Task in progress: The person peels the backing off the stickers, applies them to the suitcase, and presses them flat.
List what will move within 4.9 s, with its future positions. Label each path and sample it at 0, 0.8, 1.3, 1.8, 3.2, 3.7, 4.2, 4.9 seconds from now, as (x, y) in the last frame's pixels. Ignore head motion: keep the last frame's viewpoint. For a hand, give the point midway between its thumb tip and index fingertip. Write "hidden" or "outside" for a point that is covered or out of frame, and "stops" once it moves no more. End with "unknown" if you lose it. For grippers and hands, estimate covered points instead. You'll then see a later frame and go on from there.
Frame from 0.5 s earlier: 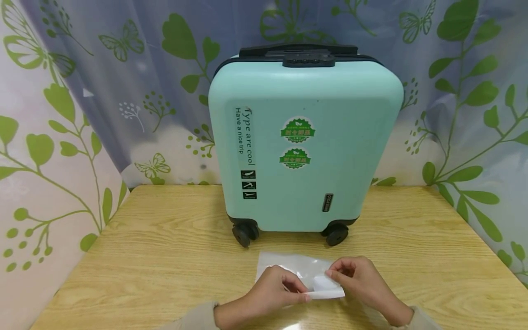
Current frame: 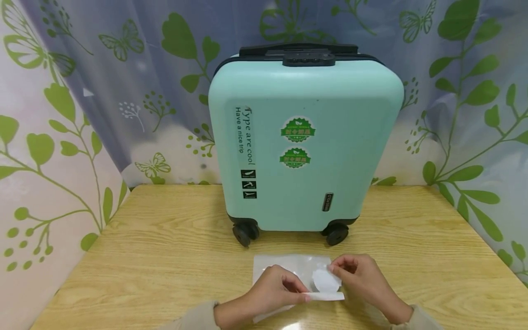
round green and white sticker: (326, 280) (319, 265) (315, 253) (311, 244) (304, 238) (301, 235) (303, 234) (303, 227)
left hand: (308, 290) (306, 291) (300, 273) (293, 249) (295, 233) (291, 231) (289, 233) (289, 226)
right hand: (325, 262) (320, 247) (318, 237) (316, 231) (310, 235) (313, 233) (314, 231) (313, 227)

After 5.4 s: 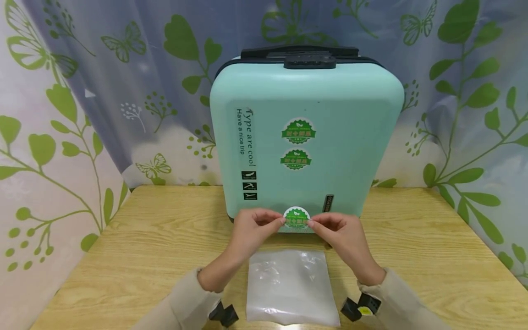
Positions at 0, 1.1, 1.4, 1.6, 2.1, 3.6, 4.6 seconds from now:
round green and white sticker: (296, 218) (291, 189) (292, 186) stops
left hand: (285, 218) (279, 188) stops
right hand: (306, 219) (299, 190) (300, 187) stops

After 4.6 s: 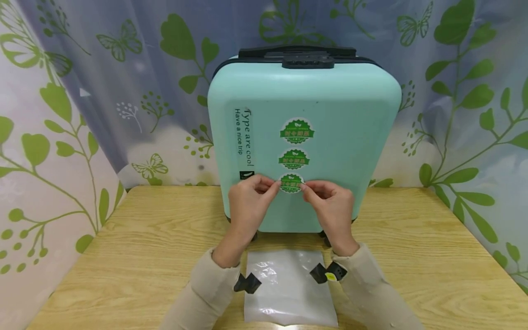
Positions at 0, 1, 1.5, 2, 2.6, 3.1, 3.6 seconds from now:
left hand: (279, 183) (287, 178) (292, 178) (296, 177) (297, 177) (301, 176) (303, 180)
right hand: (300, 185) (300, 184) (300, 184) (301, 185) (301, 185) (303, 186) (311, 182)

